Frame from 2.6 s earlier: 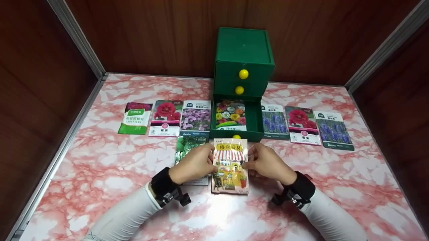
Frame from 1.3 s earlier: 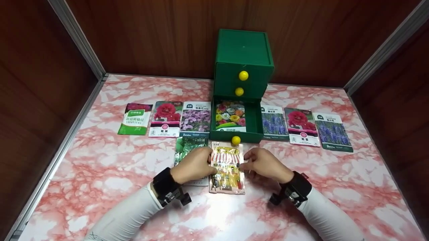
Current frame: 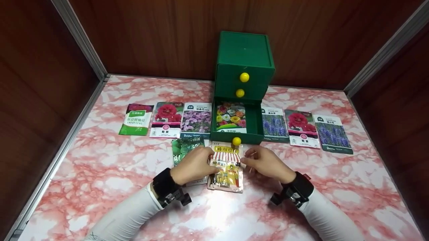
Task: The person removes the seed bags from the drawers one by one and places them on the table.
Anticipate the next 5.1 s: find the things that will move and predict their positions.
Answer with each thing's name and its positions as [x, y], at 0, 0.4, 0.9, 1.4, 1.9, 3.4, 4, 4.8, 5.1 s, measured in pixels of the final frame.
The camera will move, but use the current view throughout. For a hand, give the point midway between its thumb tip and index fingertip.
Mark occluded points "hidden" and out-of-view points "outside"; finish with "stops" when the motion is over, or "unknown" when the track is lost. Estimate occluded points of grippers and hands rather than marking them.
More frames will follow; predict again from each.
seed bag with multicolored flowers: [231, 118] [231, 118] [231, 118] [231, 118] [234, 119] [237, 116] [237, 116] [238, 116] [240, 120]
left hand: [220, 162] [221, 147] [222, 126] [227, 114] [233, 113] [236, 119] [239, 112] [231, 110] [232, 116]
right hand: [246, 157] [251, 149] [257, 128] [252, 117] [248, 117] [246, 120] [250, 115] [255, 111] [257, 115]

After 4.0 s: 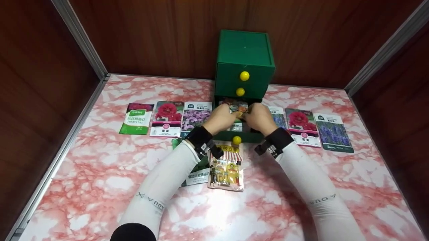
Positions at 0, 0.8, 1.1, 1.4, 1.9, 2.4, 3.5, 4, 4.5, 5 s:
seed bag with multicolored flowers: [237, 114] [238, 115] [240, 119] [243, 125] [247, 137] [252, 149] [264, 165] stops
left hand: [239, 111] [231, 109] [232, 114] [234, 119] [237, 131] [242, 142] [252, 160] [250, 165] stops
right hand: [250, 114] [255, 109] [257, 114] [261, 120] [266, 134] [271, 145] [282, 157] [280, 159] stops

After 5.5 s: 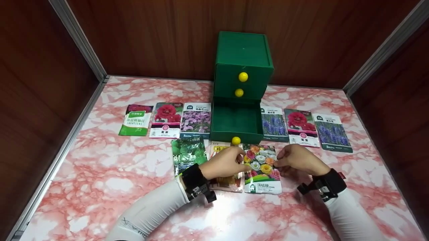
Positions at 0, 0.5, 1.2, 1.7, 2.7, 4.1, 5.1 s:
left hand: [250, 162] [233, 147] [189, 110] [182, 108] [185, 112] [216, 75] unknown
right hand: [278, 160] [281, 152] [301, 119] [304, 114] unknown

